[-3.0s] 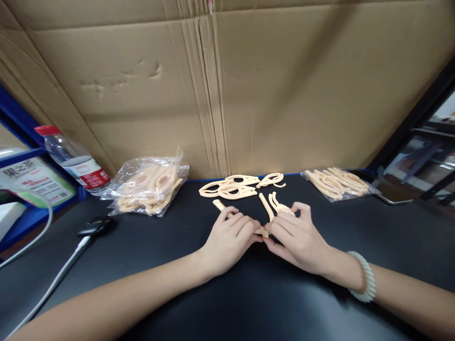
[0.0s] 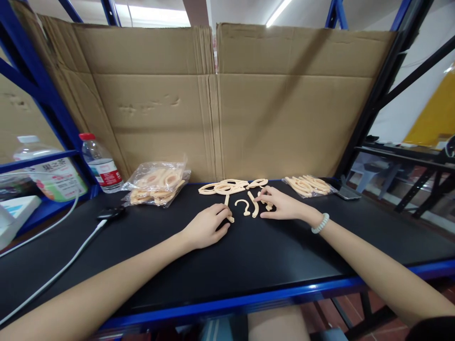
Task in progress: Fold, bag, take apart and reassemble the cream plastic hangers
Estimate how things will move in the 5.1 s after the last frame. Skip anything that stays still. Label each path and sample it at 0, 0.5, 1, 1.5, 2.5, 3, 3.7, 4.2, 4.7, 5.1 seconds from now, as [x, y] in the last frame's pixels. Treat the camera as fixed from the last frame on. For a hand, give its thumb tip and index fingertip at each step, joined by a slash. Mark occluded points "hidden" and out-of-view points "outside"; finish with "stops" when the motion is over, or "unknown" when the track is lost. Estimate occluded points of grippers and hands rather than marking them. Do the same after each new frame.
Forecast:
cream hanger arm: [227, 206] [226, 204] [226, 203] [231, 202] [228, 196] stops
cream folding hanger: [229, 189] [229, 189] [229, 189] [229, 189] [225, 189] [233, 184] [242, 217] [234, 209] [247, 214] [233, 228]
cream hanger end piece: hidden hidden hidden hidden hidden hidden hidden hidden [263, 181] [263, 190]
left hand: [228, 224]/[233, 220] [226, 224]/[232, 221] [224, 222]/[232, 216] [226, 220]/[234, 215] [219, 193]/[225, 183] [223, 190]/[230, 180] [244, 213]/[245, 209] [221, 193]/[223, 198] [249, 222]/[252, 219] [244, 215]/[251, 219]
right hand: [261, 216]/[253, 202] [255, 218]/[251, 207] [266, 190]/[263, 191] [264, 211]/[262, 206] [264, 194]/[262, 197] [265, 191]/[265, 197] [250, 208]/[255, 213] [257, 196]/[262, 200] [254, 202]/[255, 204] [251, 209]/[253, 209]

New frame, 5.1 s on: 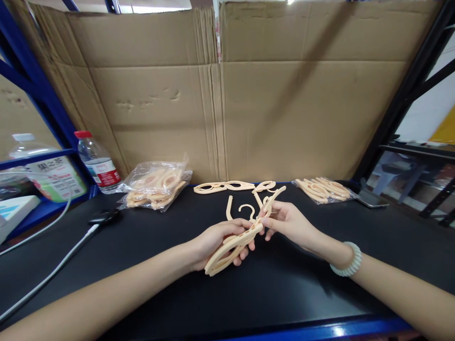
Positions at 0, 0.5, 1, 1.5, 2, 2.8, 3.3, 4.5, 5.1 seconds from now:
cream folding hanger: [236, 243] [232, 257] [230, 266] [227, 249] [236, 247] [242, 237] [237, 226] [231, 222] [231, 221]
cream hanger end piece: [274, 199] [273, 208] [279, 239] [290, 187] [276, 203] stops
cream hanger arm: hidden hidden hidden hidden hidden hidden [275, 201] [252, 200] [253, 201]
left hand: [249, 228]/[258, 233] [256, 231]/[252, 247] [258, 240]/[247, 258] [246, 217]/[252, 226] [244, 216]/[250, 219] [243, 211]/[251, 221] [243, 214]/[242, 222] [233, 209]/[235, 219] [232, 208]/[235, 218]
right hand: [258, 221]/[260, 220] [256, 229]/[259, 232] [266, 233]/[262, 249] [283, 198]/[278, 191] [281, 207]/[277, 197] [250, 259]/[254, 254] [257, 236]/[262, 244] [256, 216]/[252, 219] [256, 218]/[252, 220]

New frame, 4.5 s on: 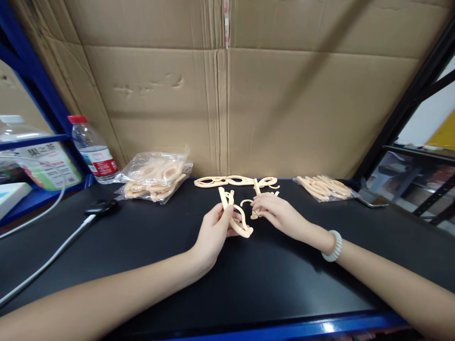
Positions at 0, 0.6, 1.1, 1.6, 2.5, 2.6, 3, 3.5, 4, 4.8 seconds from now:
cream folding hanger: [235, 216] [235, 214] [235, 215] [235, 216] [235, 213] [235, 213] [238, 217] [238, 222] [241, 227] [239, 230]
cream hanger end piece: hidden hidden hidden hidden hidden hidden [254, 190] [275, 229] [279, 242] [270, 226]
left hand: [237, 203]/[238, 213] [236, 202]/[238, 212] [236, 202]/[237, 213] [237, 203]/[238, 215] [242, 206]/[244, 206] [242, 207]/[243, 207] [243, 209]/[245, 210] [241, 215]/[243, 202] [243, 223]/[243, 221] [244, 220]/[242, 223]
right hand: [259, 211]/[255, 214] [258, 213]/[254, 215] [259, 213]/[253, 213] [263, 217]/[259, 220] [259, 237]/[240, 232] [258, 238]/[241, 236] [260, 225]/[246, 210] [261, 210]/[256, 206] [256, 219]/[253, 233] [259, 224]/[265, 239]

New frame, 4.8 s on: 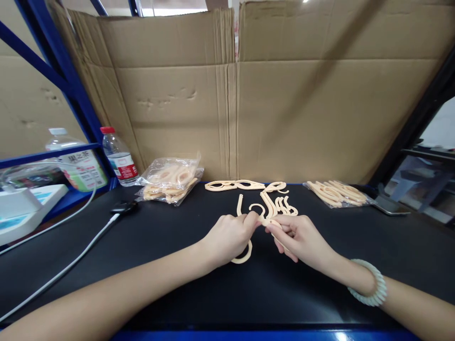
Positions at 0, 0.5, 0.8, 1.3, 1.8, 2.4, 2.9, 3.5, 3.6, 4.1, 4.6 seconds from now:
cream folding hanger: [249, 232] [224, 226] [235, 224] [246, 227] [255, 221] [242, 227] [226, 201] [233, 212] [234, 211] [234, 202] [238, 202]
cream hanger end piece: [279, 229] [292, 194] [287, 202] [290, 207] stops
cream hanger hook: hidden hidden hidden hidden hidden [266, 242] [278, 231] [272, 214] [272, 214] [262, 215] [258, 210]
left hand: [254, 223]/[251, 226] [236, 192]/[233, 204] [233, 195]/[232, 203] [239, 199]/[235, 206] [252, 214]/[251, 195] [259, 241]/[254, 244] [252, 231]/[254, 240] [235, 219]/[241, 224] [235, 221]/[243, 226] [250, 232]/[248, 220] [247, 226]/[246, 220]
right hand: [268, 227]/[274, 242] [296, 193]/[289, 195] [297, 201]/[284, 205] [267, 247]/[252, 229] [268, 236]/[267, 236] [263, 245]/[270, 247] [265, 233]/[272, 243] [273, 214]/[270, 215] [272, 216]/[269, 216] [267, 225]/[260, 221] [261, 224]/[254, 221]

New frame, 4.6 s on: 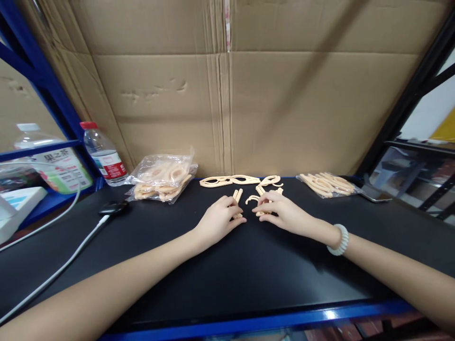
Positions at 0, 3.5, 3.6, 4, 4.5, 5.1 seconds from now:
cream folding hanger: [215, 181] [221, 180] [221, 180] [222, 177] [261, 211] [258, 210]
left hand: [244, 220]/[243, 215] [219, 183]/[220, 177] [220, 182]/[220, 175] [220, 182]/[218, 169] [260, 223]/[261, 202] [258, 221]/[255, 206]
right hand: [258, 217]/[251, 215] [330, 154]/[326, 160] [311, 155]/[307, 160] [275, 180]/[270, 183] [264, 215]/[258, 216] [266, 216]/[264, 218]

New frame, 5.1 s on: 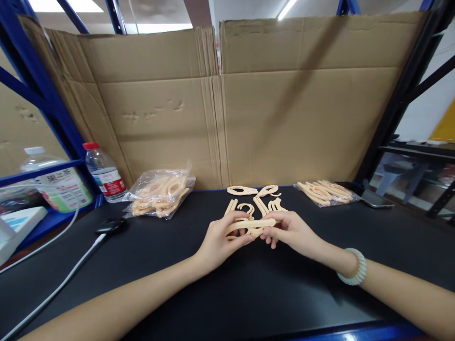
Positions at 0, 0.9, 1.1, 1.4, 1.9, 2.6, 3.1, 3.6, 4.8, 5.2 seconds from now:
cream folding hanger: [249, 227] [244, 222] [252, 222] [256, 235] [242, 256] [240, 259] [240, 260] [240, 259] [234, 237] [245, 242]
cream hanger end piece: hidden [268, 191] [279, 195] [284, 207] [285, 223] [285, 228] [290, 242] [293, 239] [295, 211] [291, 210]
left hand: [253, 236]/[250, 220] [231, 210]/[232, 213] [245, 227]/[248, 225] [255, 230]/[261, 226] [260, 235]/[261, 237] [259, 235]/[256, 249] [261, 237]/[255, 252] [261, 237]/[256, 253] [246, 220]/[251, 214] [247, 223]/[249, 214]
right hand: [260, 232]/[259, 233] [270, 211]/[275, 214] [268, 216]/[274, 216] [266, 224]/[269, 222] [264, 229]/[260, 231] [266, 231]/[262, 238] [273, 234]/[264, 245] [273, 233]/[264, 245] [293, 204]/[289, 203] [265, 241]/[254, 232]

